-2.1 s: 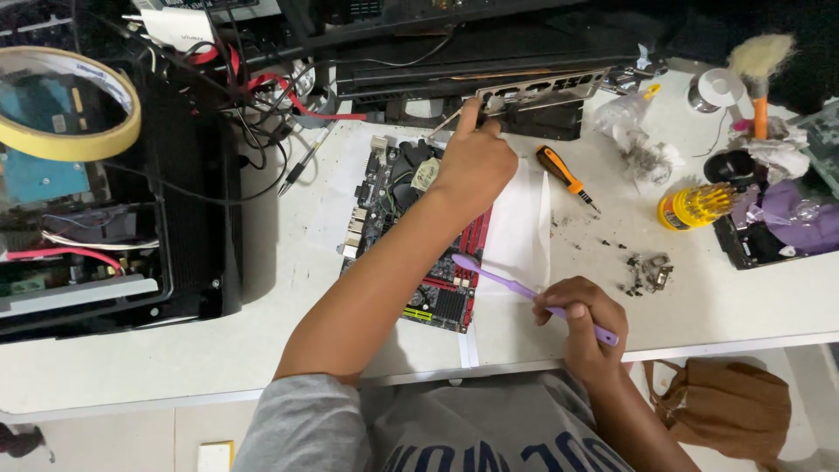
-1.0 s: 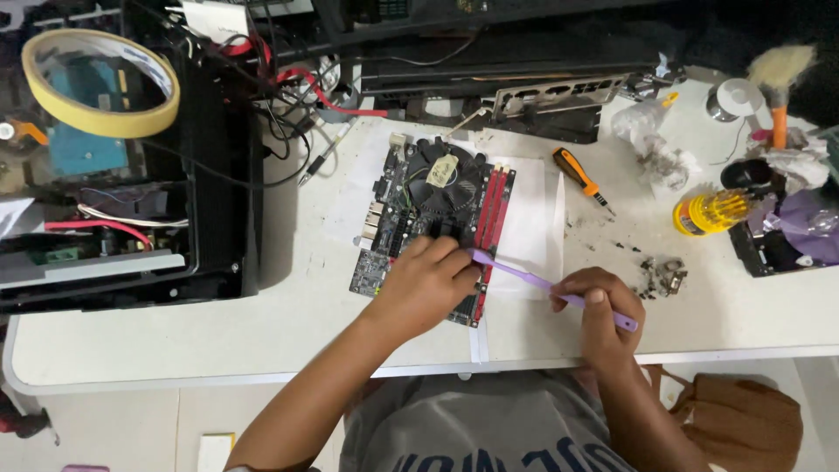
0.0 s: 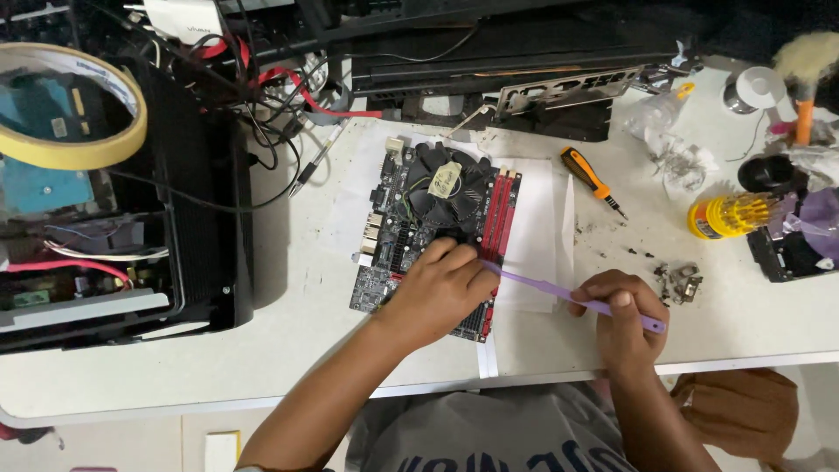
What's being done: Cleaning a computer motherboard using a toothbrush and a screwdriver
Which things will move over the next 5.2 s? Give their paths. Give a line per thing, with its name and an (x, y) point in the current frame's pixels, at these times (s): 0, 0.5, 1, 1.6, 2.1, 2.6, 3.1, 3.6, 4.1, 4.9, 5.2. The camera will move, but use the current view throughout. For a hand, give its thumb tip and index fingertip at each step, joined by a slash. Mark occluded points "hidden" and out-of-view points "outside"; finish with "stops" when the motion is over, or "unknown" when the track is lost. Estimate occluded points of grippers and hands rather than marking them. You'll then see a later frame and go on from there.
purple toothbrush: (569, 295) (571, 286) (546, 286) (431, 269) (424, 273) (429, 289) (436, 310) (433, 325) (425, 329) (447, 313) (454, 312)
left hand: (499, 287)/(485, 283) (433, 237)/(430, 209) (355, 213)/(361, 204) (368, 211)/(368, 216) (369, 211)/(366, 220) (368, 213)/(368, 219) (371, 233)/(369, 223) (375, 259)/(365, 225) (376, 247)/(366, 222) stops
right hand: (623, 296)/(593, 297) (633, 281)/(605, 288) (618, 293)/(582, 288) (451, 322)/(435, 297) (440, 340)/(429, 312) (454, 352)/(442, 331) (469, 361)/(453, 336) (457, 366)/(445, 346) (449, 385)/(441, 352) (483, 364)/(467, 341) (504, 337)/(499, 301)

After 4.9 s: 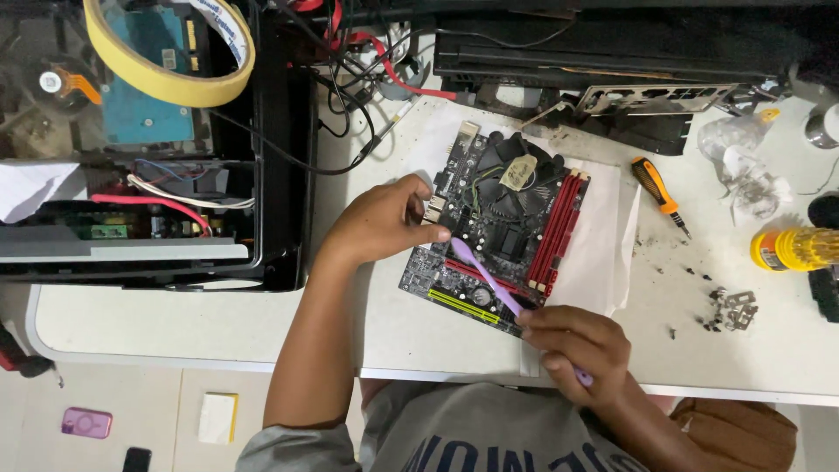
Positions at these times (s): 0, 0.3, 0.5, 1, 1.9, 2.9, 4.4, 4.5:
purple toothbrush: (516, 308) (526, 308) (542, 288) (538, 284) (537, 286) (607, 311) (616, 270) (619, 271)
right hand: (557, 365)/(531, 339) (578, 341)/(576, 304) (599, 309)/(609, 266) (582, 289)/(587, 267) (585, 285)/(586, 277) (657, 302)/(651, 298) (690, 268)/(672, 265) (693, 272)/(678, 268)

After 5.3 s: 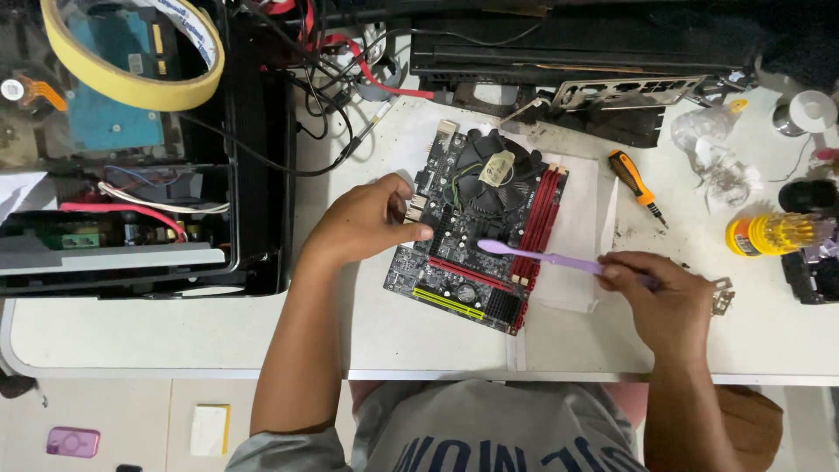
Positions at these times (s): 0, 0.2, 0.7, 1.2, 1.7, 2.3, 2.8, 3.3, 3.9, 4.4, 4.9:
purple toothbrush: (570, 262) (582, 262) (582, 262) (574, 255) (611, 223) (540, 171) (541, 131) (522, 146) (601, 187) (604, 177) (592, 198)
left hand: (425, 235)/(410, 203) (426, 235)/(411, 204) (425, 235)/(410, 204) (424, 235)/(410, 205) (428, 233)/(411, 203) (423, 181)/(410, 167) (408, 174)/(402, 118) (420, 179)/(406, 117) (419, 175)/(438, 144) stops
right hand: (613, 273)/(618, 257) (628, 272)/(626, 258) (630, 272)/(618, 263) (622, 271)/(612, 262) (630, 268)/(633, 249) (577, 201)/(565, 177) (569, 161)/(547, 127) (554, 178)/(541, 147) (633, 216)/(640, 203) (629, 210)/(638, 195) (627, 215)/(624, 204)

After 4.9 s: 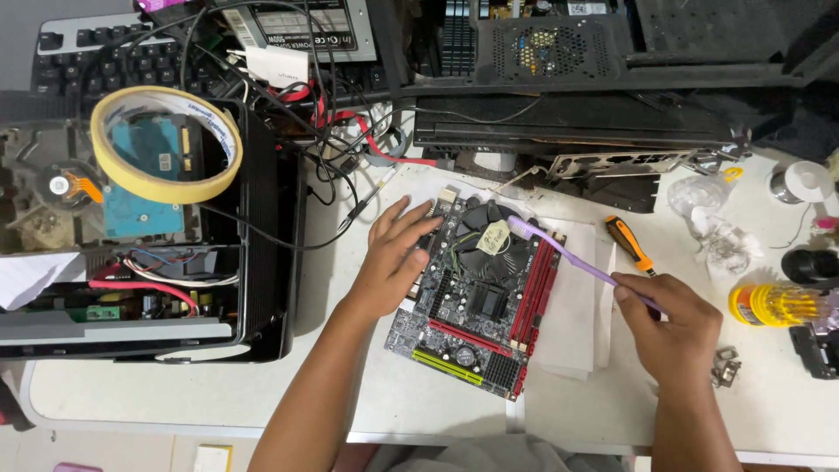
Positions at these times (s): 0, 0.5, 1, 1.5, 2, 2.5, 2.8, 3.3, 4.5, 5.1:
purple toothbrush: (590, 269) (590, 261) (595, 264) (608, 257) (610, 267) (623, 255) (621, 255) (617, 256) (687, 199) (733, 196)
left hand: (425, 253)/(442, 221) (427, 252)/(444, 222) (429, 252)/(445, 222) (430, 253)/(446, 223) (430, 252)/(445, 223) (411, 233)/(412, 266) (400, 228)/(412, 265) (373, 228)/(413, 262) (403, 237)/(432, 261) (404, 237)/(433, 261)
right hand: (624, 287)/(620, 276) (625, 285)/(624, 273) (629, 287)/(631, 277) (636, 282)/(637, 270) (647, 286)/(644, 275) (655, 283)/(656, 274) (653, 282)/(656, 276) (646, 280)/(652, 273) (677, 234)/(688, 221) (712, 233)/(723, 205)

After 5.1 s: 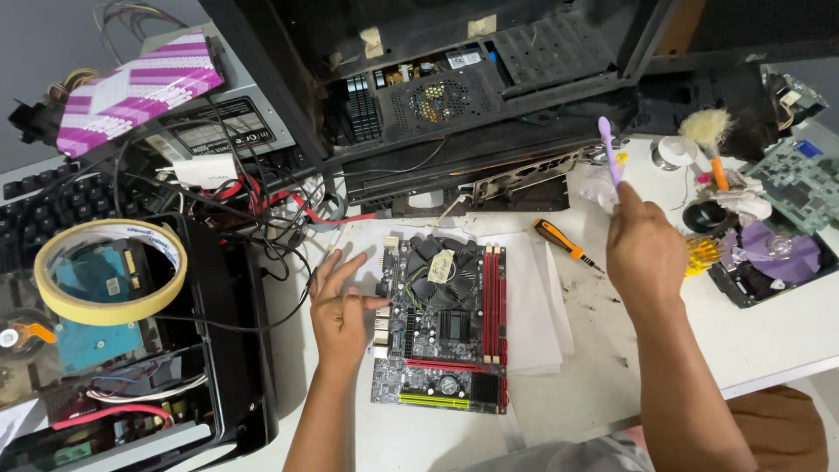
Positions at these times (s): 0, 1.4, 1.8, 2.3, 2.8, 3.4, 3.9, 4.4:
purple toothbrush: (617, 180) (506, 205) (445, 239) (528, 223) (503, 240) (564, 242) (592, 223) (560, 254)
right hand: (613, 214)/(614, 189) (523, 235)/(511, 213) (503, 242)/(499, 236) (552, 255)/(543, 230) (529, 264)/(520, 241) (589, 265)/(582, 243) (606, 251)/(599, 237) (579, 269)/(572, 250)

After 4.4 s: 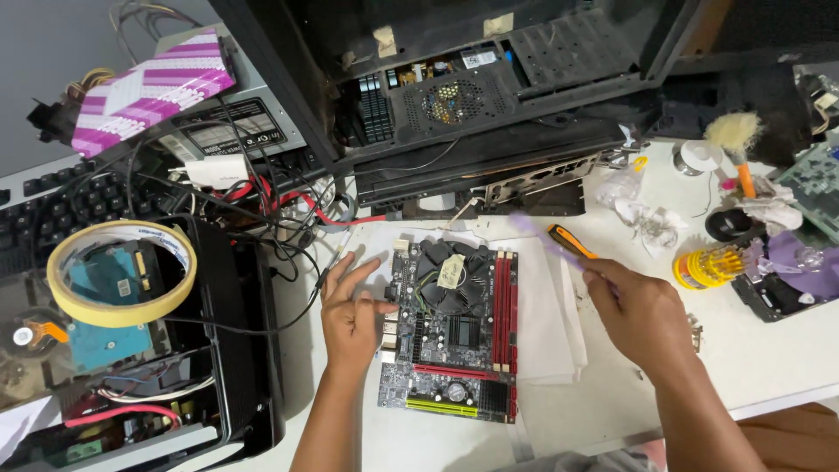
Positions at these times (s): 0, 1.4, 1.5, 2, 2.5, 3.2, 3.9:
purple toothbrush: (577, 261) (527, 290) (525, 281) (545, 259) (536, 300) (557, 313) (584, 282)
left hand: (363, 289)/(399, 304) (346, 291)/(376, 275) (344, 292)/(375, 277) (364, 290)/(338, 252) (363, 296)/(366, 271) (390, 301)/(397, 284) (387, 294)/(400, 283)
right hand: (597, 277)/(589, 257) (562, 311)/(552, 290) (558, 309)/(549, 289) (554, 310)/(547, 290) (544, 364)/(543, 329) (561, 369)/(558, 352) (610, 330)/(594, 300)

